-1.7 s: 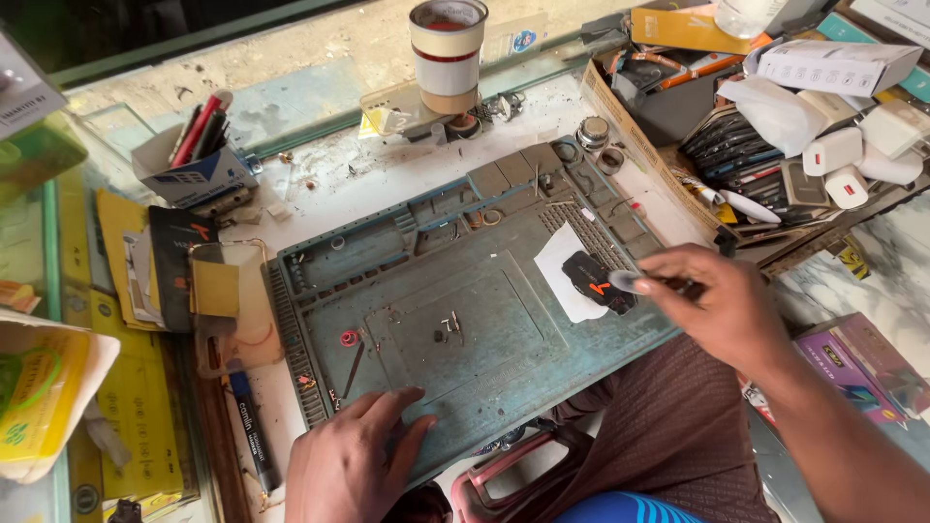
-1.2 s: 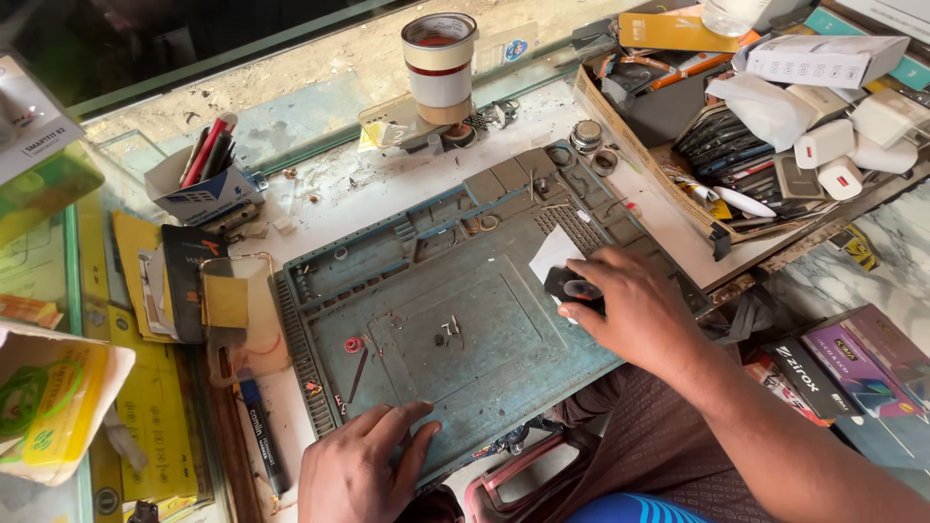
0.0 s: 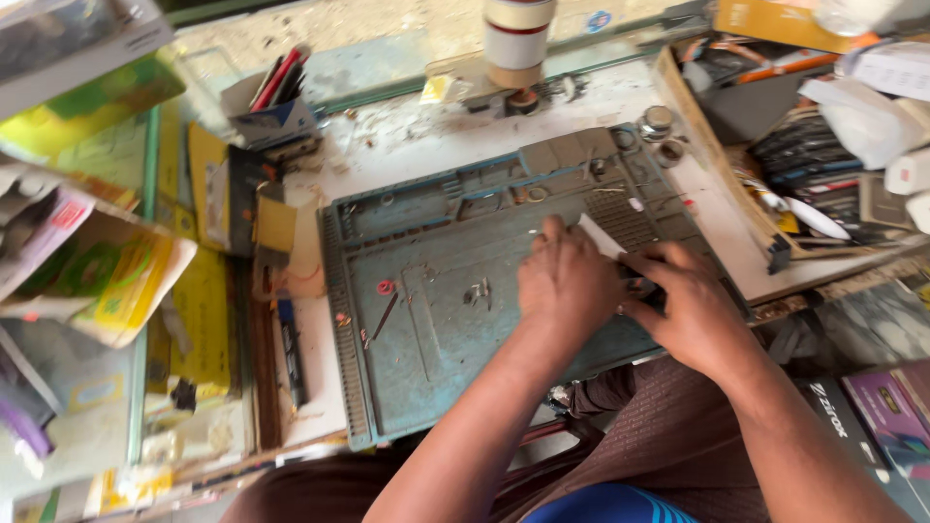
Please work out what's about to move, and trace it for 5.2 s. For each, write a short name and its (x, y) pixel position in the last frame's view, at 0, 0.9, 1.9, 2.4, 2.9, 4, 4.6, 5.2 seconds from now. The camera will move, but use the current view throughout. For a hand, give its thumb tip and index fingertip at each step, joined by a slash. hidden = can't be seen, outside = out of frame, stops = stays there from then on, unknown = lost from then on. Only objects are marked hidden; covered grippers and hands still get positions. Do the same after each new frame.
white paper with black and orange sticker: (607, 247) (667, 279) outside outside outside outside stops
yellowed clear phone case: (288, 253) (288, 253) (288, 253) (288, 253) (288, 253) (288, 253) (329, 245) hidden
left hand: (610, 269)/(570, 247) (689, 308)/(645, 281) outside outside outside (330, 453)/(316, 433) (350, 305)/(355, 295) unknown
right hand: (618, 303)/(620, 255) (670, 327)/(689, 286) (652, 272)/(662, 250) (661, 276)/(674, 262) (666, 277)/(677, 266) (665, 293)/(673, 273) stops

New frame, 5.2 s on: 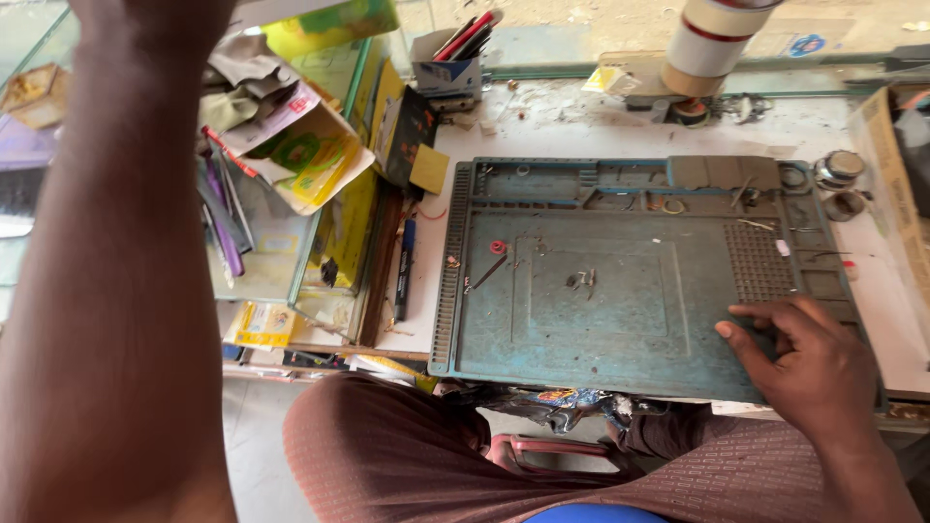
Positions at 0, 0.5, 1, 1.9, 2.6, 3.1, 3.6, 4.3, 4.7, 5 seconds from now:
stack of tape rolls: (712, 42) (712, 42) (712, 42) (716, 32) (704, 2) hidden hidden hidden hidden hidden
clear phone case with camera cutout: (645, 76) (645, 76) (645, 76) (645, 76) (645, 76) (645, 76) (640, 76) (633, 77) (645, 99) (653, 170)
right hand: (723, 329)/(740, 310) (728, 338)/(743, 312) (782, 276)/(803, 240) (663, 81)/outside (643, 52)/outside (517, 75)/(515, 18) (486, 83)/(486, 53) (645, 102)/(645, 91) (648, 122)/(656, 113) (662, 160)/(657, 138)

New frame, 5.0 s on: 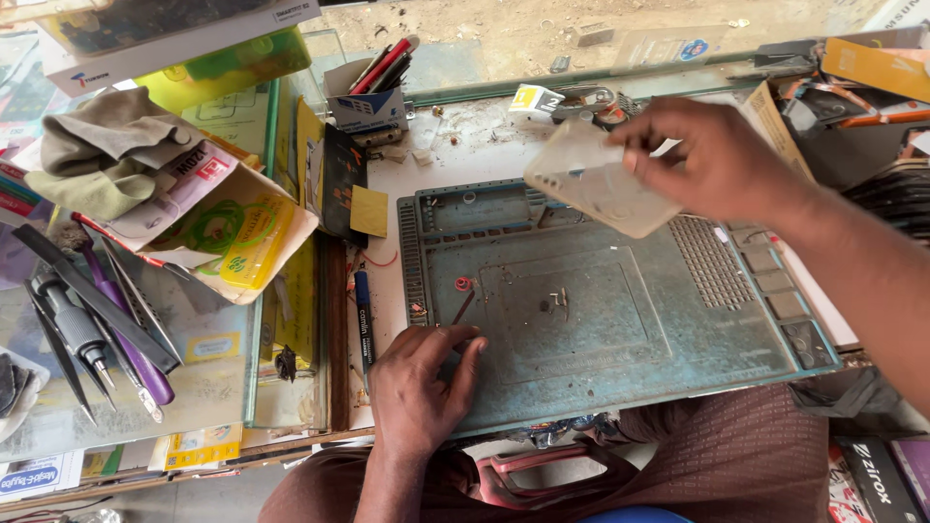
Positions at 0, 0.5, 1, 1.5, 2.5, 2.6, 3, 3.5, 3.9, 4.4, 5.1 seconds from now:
clear phone case with camera cutout: (603, 179) (625, 231) (550, 282) (498, 313) hidden hidden hidden hidden hidden hidden hidden
small black phone keypad: hidden hidden hidden hidden hidden hidden hidden hidden (680, 101) (683, 254) (820, 278)
left hand: (478, 345)/(469, 336) (472, 346)/(466, 338) (517, 382)/(437, 282) (493, 428)/(413, 317) outside outside (520, 289)/(495, 257) (503, 289)/(492, 268) (510, 301)/(500, 283) (513, 317)/(504, 300) (503, 318)/(499, 307)
right hand: (629, 172)/(618, 151) (618, 212)/(598, 204) (579, 327)/(568, 323) (617, 381)/(602, 369) (607, 132)/(620, 117) (586, 129)/(616, 122) (617, 142)/(611, 124) (639, 103)/(648, 88) (698, 105)/(695, 107) (696, 260)/(693, 241) (824, 290)/(841, 274)

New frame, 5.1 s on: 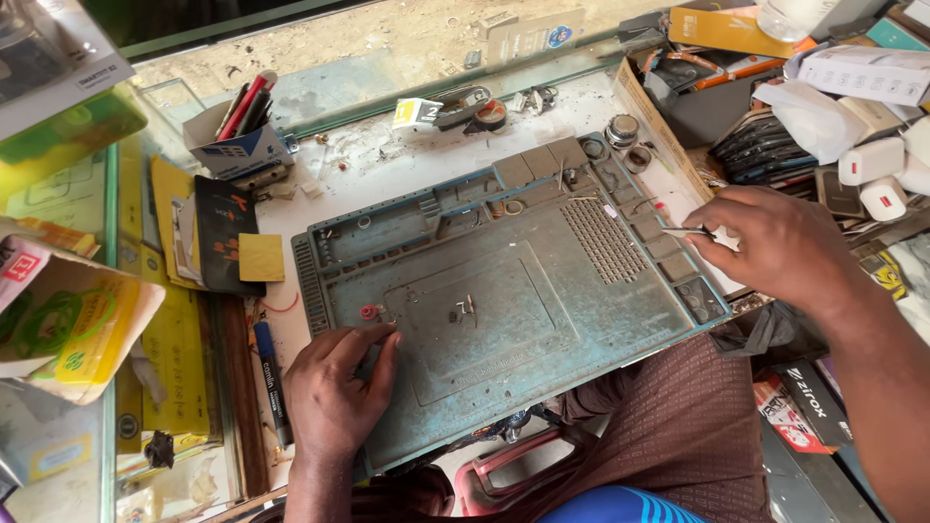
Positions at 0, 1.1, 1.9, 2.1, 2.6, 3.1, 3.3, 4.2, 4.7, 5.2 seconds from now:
small black phone keypad: (687, 231) (665, 243) stops
round metal speaker driver: (622, 131) (618, 129) (567, 265) stops
oval grey speaker housing: (462, 108) (462, 108) (462, 108) (462, 108) (455, 110) (469, 130) (498, 211) (483, 348) stops
small yellow and white numbered card: (417, 112) (417, 112) (417, 112) (417, 112) (417, 112) (423, 128) (421, 191) stops
left hand: (393, 338)/(386, 328) (379, 320)/(371, 313) (387, 327)/(378, 319) (385, 326)/(377, 319) (377, 316)/(370, 312) (386, 318)/(377, 307) (409, 315)/(375, 261) (447, 377)/(439, 329) (455, 379)/(443, 330) (446, 354)/(447, 338)
right hand: (690, 242)/(701, 224) (641, 135)/(608, 123) (576, 291)/(548, 251) (548, 178)/(544, 163) (466, 130)/(457, 87) (492, 126)/(488, 136) (528, 184)/(519, 212) (506, 328)/(502, 327) (504, 333)/(497, 325) (533, 345)/(526, 330)

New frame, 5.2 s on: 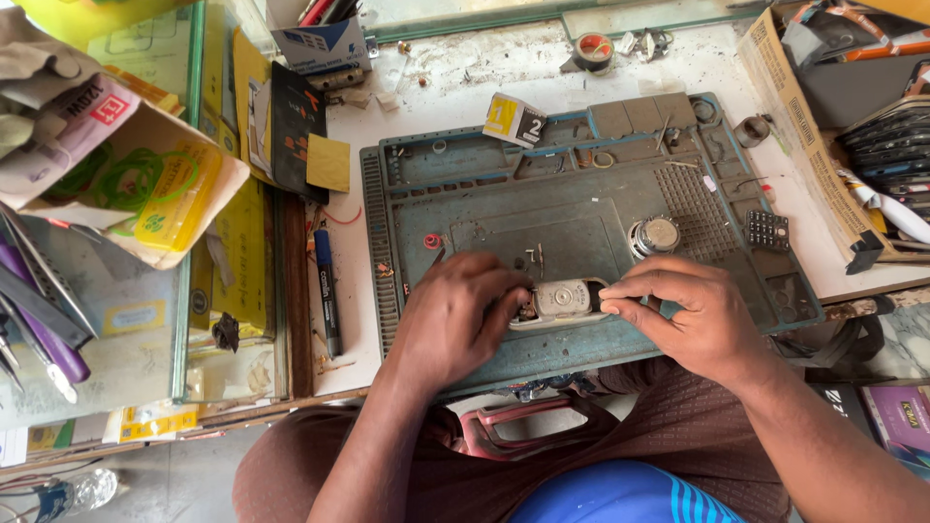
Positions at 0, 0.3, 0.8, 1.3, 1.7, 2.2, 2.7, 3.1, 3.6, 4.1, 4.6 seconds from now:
left hand: (522, 299)/(523, 283) (526, 298)/(525, 283) (524, 294)/(523, 283) (509, 287)/(509, 277) (523, 296)/(525, 283) (508, 270)/(507, 262) (555, 280)/(560, 276) (555, 335)/(542, 274) (545, 334)/(541, 282) (537, 337)/(561, 297) (538, 330)/(534, 282)
right hand: (612, 308)/(609, 292) (641, 286)/(640, 274) (669, 246)/(673, 213) (611, 294)/(604, 257) (568, 328)/(559, 270) (578, 312)/(569, 265) (580, 275)/(580, 261) (672, 222)/(677, 214) (678, 242)/(675, 226) (651, 267)/(659, 203) (650, 276)/(662, 208)

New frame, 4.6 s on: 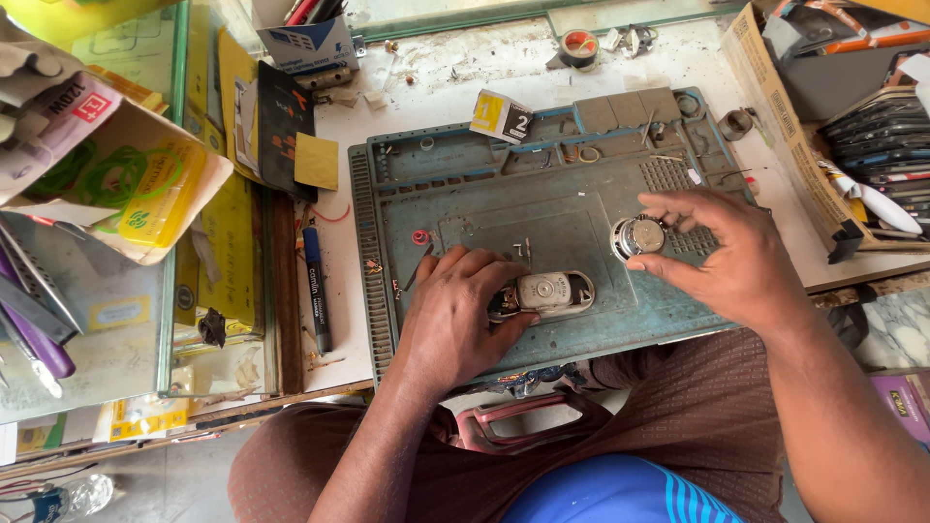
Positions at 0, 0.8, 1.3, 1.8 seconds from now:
round metal speaker driver: (639, 238) (539, 290) stops
right hand: (635, 265)/(645, 197) (546, 324)/(532, 251) (555, 332)/(537, 244) (548, 323)/(524, 243)

